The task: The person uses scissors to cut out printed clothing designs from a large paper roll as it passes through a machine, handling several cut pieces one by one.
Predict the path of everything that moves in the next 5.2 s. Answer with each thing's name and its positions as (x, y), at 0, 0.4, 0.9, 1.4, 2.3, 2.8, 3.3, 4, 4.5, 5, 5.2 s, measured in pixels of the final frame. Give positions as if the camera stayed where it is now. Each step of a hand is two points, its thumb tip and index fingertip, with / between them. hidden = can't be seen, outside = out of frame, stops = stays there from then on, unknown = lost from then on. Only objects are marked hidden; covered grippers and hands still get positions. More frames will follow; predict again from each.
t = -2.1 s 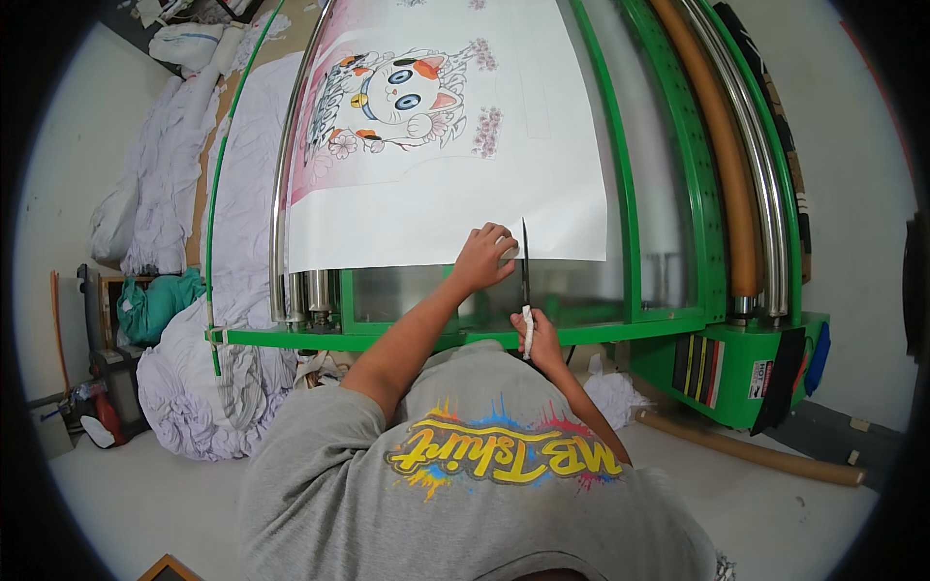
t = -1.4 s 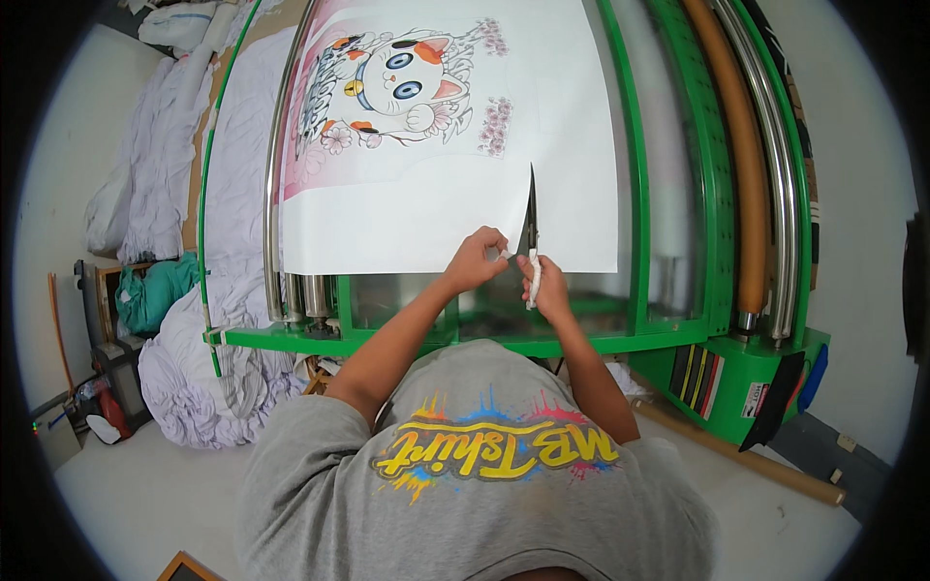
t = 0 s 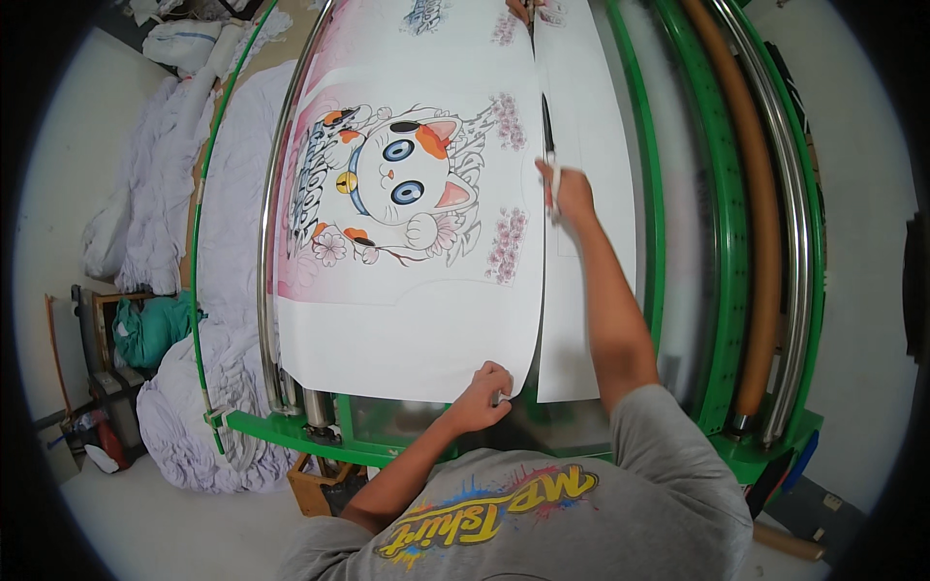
white-handled scissors: (551, 157) (560, 379) (567, 425) (571, 428) (611, 427) (609, 426) (553, 450) stops
paper sheet with pink lucky-cat print: (414, 196) (399, 199) (412, 198) (406, 195) (388, 185) (388, 185) (367, 197) (368, 213) (363, 206) (360, 196) (359, 194)
left hand: (504, 404)/(503, 395) (506, 396)/(502, 388) (508, 391)/(514, 381) (496, 392)/(512, 375) (499, 377)/(500, 359) (490, 400)/(499, 369) (467, 382)/(470, 343) (342, 365)/(323, 341) (335, 365)/(316, 342) stops
right hand: (537, 167)/(547, 194) (541, 396)/(549, 387) (541, 412)/(551, 407) (547, 405)/(559, 401) (586, 414)/(610, 407) (577, 395)/(604, 379) (517, 365)/(526, 338) (523, 359)/(539, 335) (518, 360)/(539, 337) (513, 364)/(533, 342) (510, 364)/(531, 342)

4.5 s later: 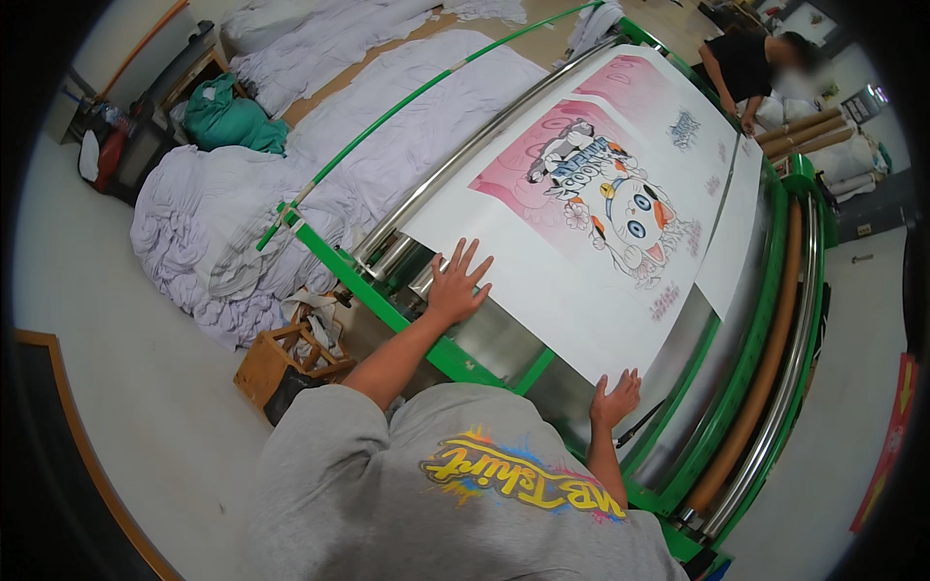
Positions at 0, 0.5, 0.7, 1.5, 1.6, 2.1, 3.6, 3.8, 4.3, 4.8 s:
paper sheet with pink lucky-cat print: (596, 208) (603, 201) (603, 199) (621, 200) stops
right hand: (605, 378)/(628, 371) (601, 378)/(623, 371) (600, 377)/(622, 370) (597, 375)/(620, 369) (597, 375)/(620, 369) (596, 374)/(619, 368) (599, 352)/(621, 343) stops

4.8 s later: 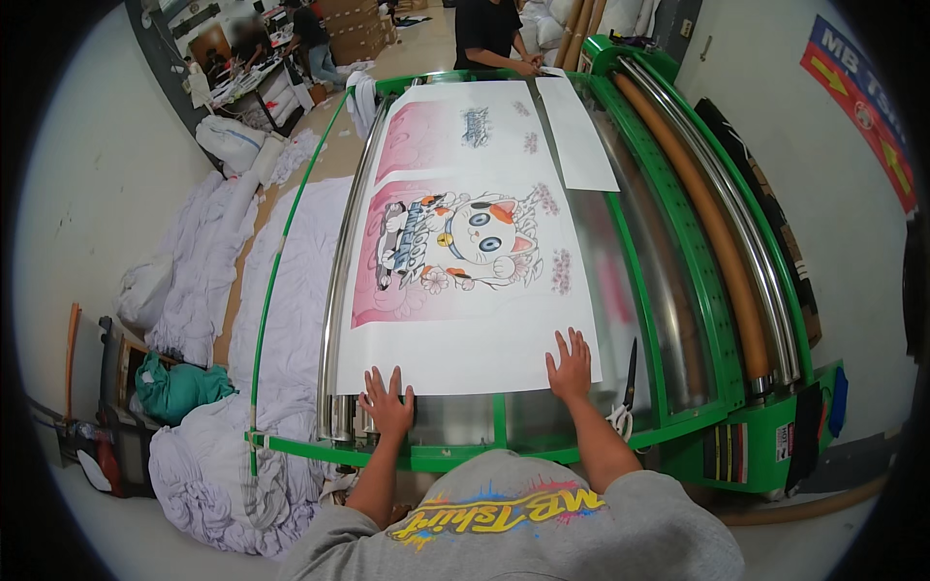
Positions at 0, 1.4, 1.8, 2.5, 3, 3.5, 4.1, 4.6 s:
paper sheet with pink lucky-cat print: (465, 232) (465, 232) (465, 232) (465, 232) (465, 232) (459, 234) (441, 236) (428, 236)

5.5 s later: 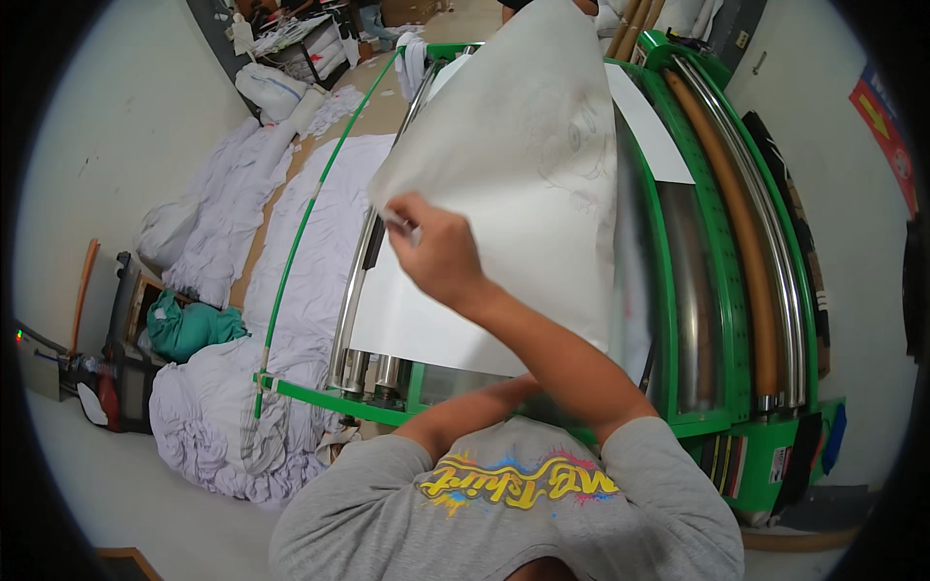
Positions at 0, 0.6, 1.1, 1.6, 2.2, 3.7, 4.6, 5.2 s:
white-handled scissors: (647, 375) (647, 375) (647, 375) (647, 375) (647, 375) (635, 386) (591, 455) (547, 419)
paper sheet with pink lucky-cat print: (516, 189) (505, 192) (520, 195) (536, 212) (540, 210) (630, 196) stops
paper sheet with dark shirt print: (375, 247) (386, 227) (393, 214) (404, 209) (408, 200) (472, 157) (453, 181) (453, 181)
left hand: (597, 370)/(605, 354) (605, 339)/(614, 335) (529, 304)/(540, 302) (449, 318)/(443, 326) (444, 323)/(441, 322) (551, 335)/(544, 306) (510, 331)/(521, 309) (487, 345)/(493, 312)
right hand: (390, 221)/(393, 202) (589, 334)/(594, 290) (632, 341)/(633, 314) (646, 359)/(648, 341) (639, 333)/(639, 329) (658, 386)/(667, 374) (562, 451)/(559, 454) (509, 427)/(517, 429)

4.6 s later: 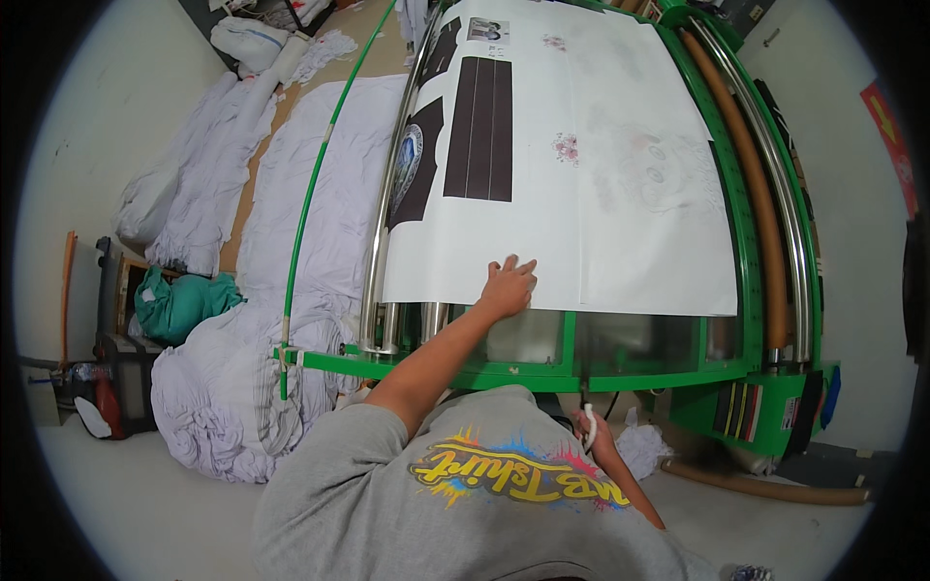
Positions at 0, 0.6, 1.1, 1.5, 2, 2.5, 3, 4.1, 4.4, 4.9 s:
white-handled scissors: (587, 407) (537, 366) (539, 359) (547, 356) (537, 331) (543, 330) (559, 284) (572, 166) (571, 139) (584, 162)
paper sheet with dark shirt print: (462, 138) (462, 138) (462, 138) (462, 138) (462, 138) (462, 138) (462, 138) (513, 146) stops
left hand: (527, 297)/(537, 274) (506, 311)/(512, 278) (511, 305)/(514, 287) (518, 306)/(518, 298) (522, 309)/(525, 295) (529, 305)/(531, 296) (536, 302)/(534, 294) (544, 311)/(545, 301) (546, 311)/(546, 303) (544, 300)/(542, 296)
right hand: (579, 413)/(574, 414) (532, 393)/(536, 392) (531, 390)/(541, 388) (538, 384)/(537, 386) (522, 358)/(523, 362) (526, 354)/(527, 365) (541, 313)/(542, 327) (557, 197)/(561, 218) (558, 162)/(563, 184) (572, 197)/(572, 217)

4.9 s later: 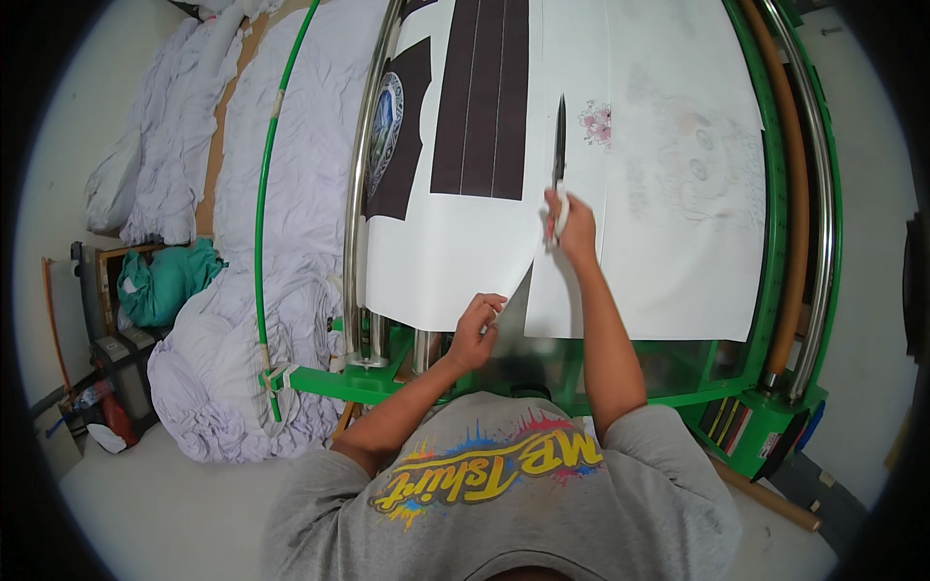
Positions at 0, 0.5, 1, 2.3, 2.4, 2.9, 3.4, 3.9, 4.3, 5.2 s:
white-handled scissors: (561, 171) (564, 233) (568, 229) (594, 282) (620, 293) (689, 299) (647, 390) (621, 395) (629, 378) (629, 370)
paper sheet with dark shirt print: (456, 128) (446, 125) (355, 130) (487, 149) (502, 148) (546, 145) (595, 159) (622, 160) (624, 166) (620, 169)
left hand: (494, 327)/(492, 322) (376, 289)/(383, 269) (271, 300)/(276, 279) (555, 377)/(564, 366) (573, 377)/(585, 365) (521, 335)/(531, 321) (584, 338)/(591, 332) (606, 333)/(614, 326) (621, 335)/(627, 327) (622, 336)/(629, 329)
right hand: (545, 190)/(545, 211) (546, 248)/(547, 258) (548, 246)/(552, 260) (577, 313)/(572, 311) (589, 322)/(594, 313) (660, 318)/(668, 309) (627, 422)/(632, 400) (612, 423)/(608, 418) (618, 399)/(613, 400) (614, 394)/(611, 400)

